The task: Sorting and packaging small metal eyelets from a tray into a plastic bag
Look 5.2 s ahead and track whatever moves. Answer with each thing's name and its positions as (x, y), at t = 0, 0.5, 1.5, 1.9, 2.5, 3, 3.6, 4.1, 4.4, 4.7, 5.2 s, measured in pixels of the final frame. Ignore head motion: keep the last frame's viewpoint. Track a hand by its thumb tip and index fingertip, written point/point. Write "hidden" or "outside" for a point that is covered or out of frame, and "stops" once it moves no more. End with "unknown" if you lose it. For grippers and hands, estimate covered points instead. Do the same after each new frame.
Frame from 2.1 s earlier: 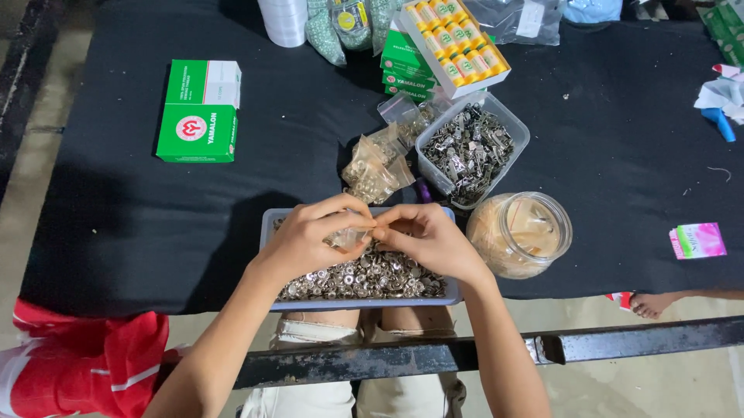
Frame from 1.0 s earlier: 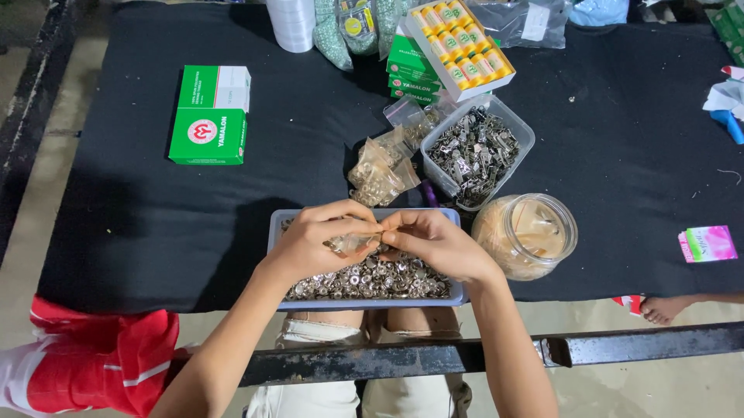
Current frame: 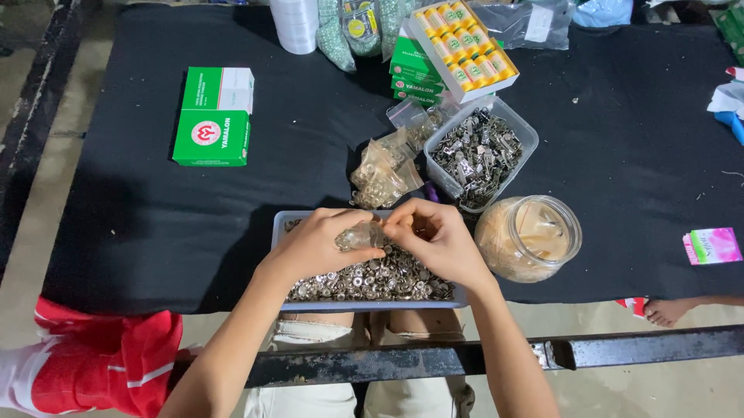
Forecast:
small clear zip bag full of eyelets: (360, 237) (339, 221) (340, 212) (358, 222) (320, 197) (309, 192) (341, 214) (350, 231) stops
left hand: (380, 256)/(376, 224) (350, 204)/(354, 199) (354, 200)/(363, 195) (358, 212)/(376, 203) (310, 182)/(333, 171) (305, 181)/(315, 176) (345, 206)/(353, 205) (366, 256)/(357, 224) (369, 263)/(360, 218) (371, 257)/(363, 218) (364, 247)/(361, 216)
right hand: (389, 230)/(383, 224) (390, 244)/(374, 242) (361, 275)/(358, 273) (391, 213)/(395, 204) (362, 246)/(358, 237) (310, 296)/(301, 252) (364, 268)/(358, 255) (379, 245)/(367, 232) (396, 254)/(371, 232) (384, 249)/(369, 230) (379, 249)/(366, 231)

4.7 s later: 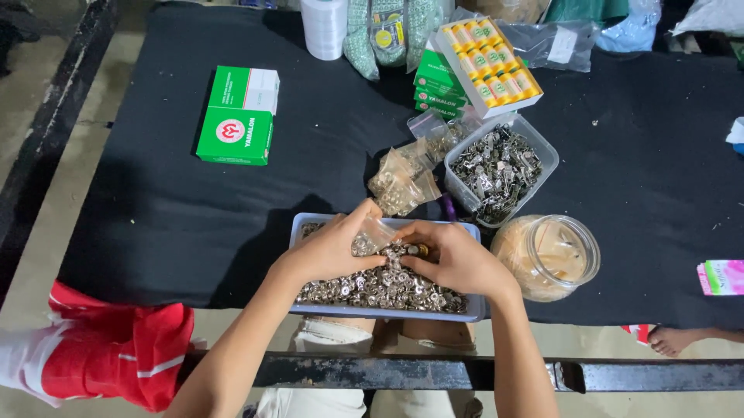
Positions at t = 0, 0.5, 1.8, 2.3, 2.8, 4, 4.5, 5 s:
left hand: (388, 265)/(382, 224) (383, 254)/(380, 223) (388, 255)/(393, 240) (387, 281)/(391, 249) (382, 254)/(388, 239) (385, 257)/(390, 239) (387, 257)/(396, 253) (391, 257)/(397, 238)
right hand: (403, 258)/(388, 237) (398, 257)/(385, 238) (406, 248)/(397, 240) (400, 243)/(387, 239) (399, 241)/(386, 240) (398, 245)/(397, 234) (406, 236)/(381, 222) (379, 252)/(374, 235)

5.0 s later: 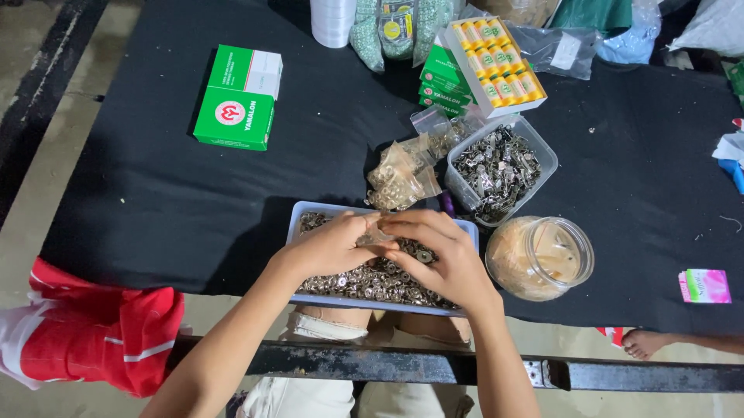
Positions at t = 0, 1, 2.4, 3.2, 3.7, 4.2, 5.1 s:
small clear zip bag full of eyelets: (375, 235) (377, 180) (384, 180) stops
small clear zip bag: hidden hidden (563, 281) (383, 233) (391, 241) (394, 244) (392, 234)
left hand: (393, 253)/(399, 235) (387, 252)/(376, 251) (396, 265)/(402, 238) (392, 247)/(391, 226) (387, 245)/(407, 210) (384, 253)/(369, 244) (377, 220)/(380, 226)
right hand: (383, 247)/(378, 230) (393, 165)/(390, 156) (557, 258)/(555, 238) (397, 243)/(397, 229) (400, 252)/(400, 247) (416, 244)/(412, 241) (417, 236)/(425, 230)

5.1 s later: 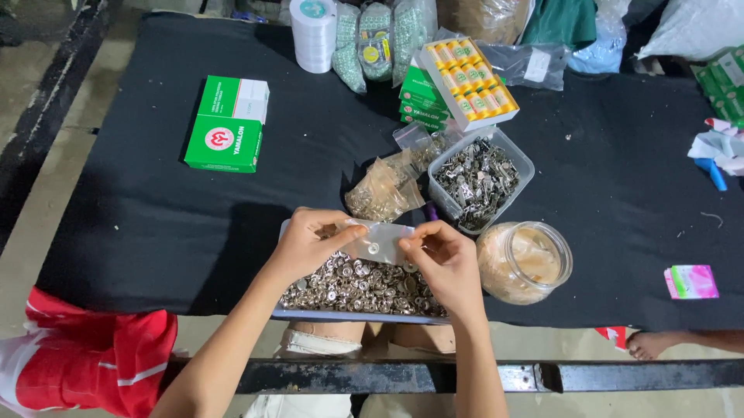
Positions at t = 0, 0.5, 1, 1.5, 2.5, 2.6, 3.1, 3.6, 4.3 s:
small clear zip bag: (377, 243) (370, 252) (364, 249) (358, 249) (354, 261) (353, 263) (353, 258) stops
left hand: (362, 230)/(365, 235) (378, 257)/(392, 245) (379, 267)/(383, 242) (373, 273)/(386, 232) (358, 283)/(363, 257) (353, 282)/(362, 259) (346, 266)/(367, 256) (371, 265)/(371, 257) (373, 270)/(379, 263)
right hand: (401, 244)/(408, 238) (380, 262)/(376, 260) (376, 266)/(376, 255) (374, 261)/(373, 255) (405, 292)/(403, 287) (400, 290)/(403, 286) (407, 259)/(407, 242) (384, 269)/(380, 259) (381, 279)/(383, 266)

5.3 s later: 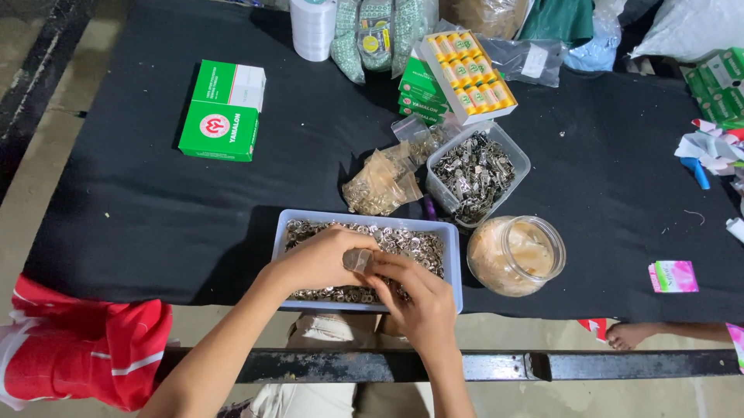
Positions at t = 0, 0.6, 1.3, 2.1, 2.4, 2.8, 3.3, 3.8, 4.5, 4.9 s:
small clear zip bag: (359, 261) (357, 245) (358, 256) (360, 251) (361, 252) (362, 251) (360, 251) (362, 255) (352, 229) (347, 229)
left hand: (370, 284)/(366, 268) (369, 257)/(377, 240) (339, 251)/(372, 244) (355, 249)/(368, 247) (363, 247)/(372, 243) (376, 256)/(383, 247) (382, 263)/(387, 246) (362, 265)/(386, 244) (367, 239)/(358, 224) (365, 230)/(353, 231)
right hand: (369, 279)/(375, 269) (401, 259)/(400, 250) (411, 251)/(410, 244) (409, 253)/(406, 241) (399, 256)/(396, 243) (400, 262)/(393, 245) (397, 260)/(394, 252) (366, 277)/(366, 256) (387, 282)/(408, 255) (336, 271)/(368, 240)

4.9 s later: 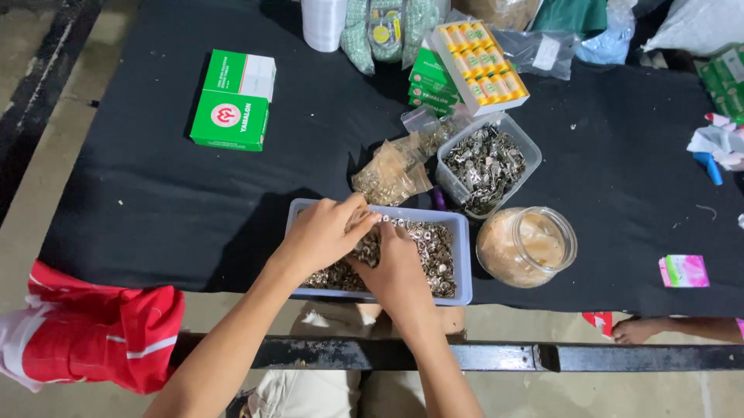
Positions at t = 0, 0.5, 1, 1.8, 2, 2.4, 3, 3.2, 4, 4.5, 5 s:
small clear zip bag: (357, 217) (357, 216) (365, 209) (373, 237) (373, 243) (375, 246) (373, 253) (372, 252) (343, 209) (362, 213) (369, 214)
left hand: (375, 218)/(363, 219) (374, 215)/(365, 211) (376, 217)/(381, 211) (387, 262)/(395, 229) (382, 263)/(395, 229) (381, 264)/(394, 230) (376, 270)/(396, 239) (379, 266)/(391, 237) (341, 213)/(354, 194) (362, 214)/(377, 198) (363, 213)/(384, 203)
right hand: (345, 259)/(377, 228) (430, 252)/(410, 227) (379, 280)/(386, 256) (409, 243)/(405, 246) (395, 252)/(394, 255) (392, 259)/(397, 252) (385, 255)/(387, 252) (390, 250)/(391, 254) (362, 268)/(372, 247) (387, 254)/(382, 244) (383, 244)/(380, 238)

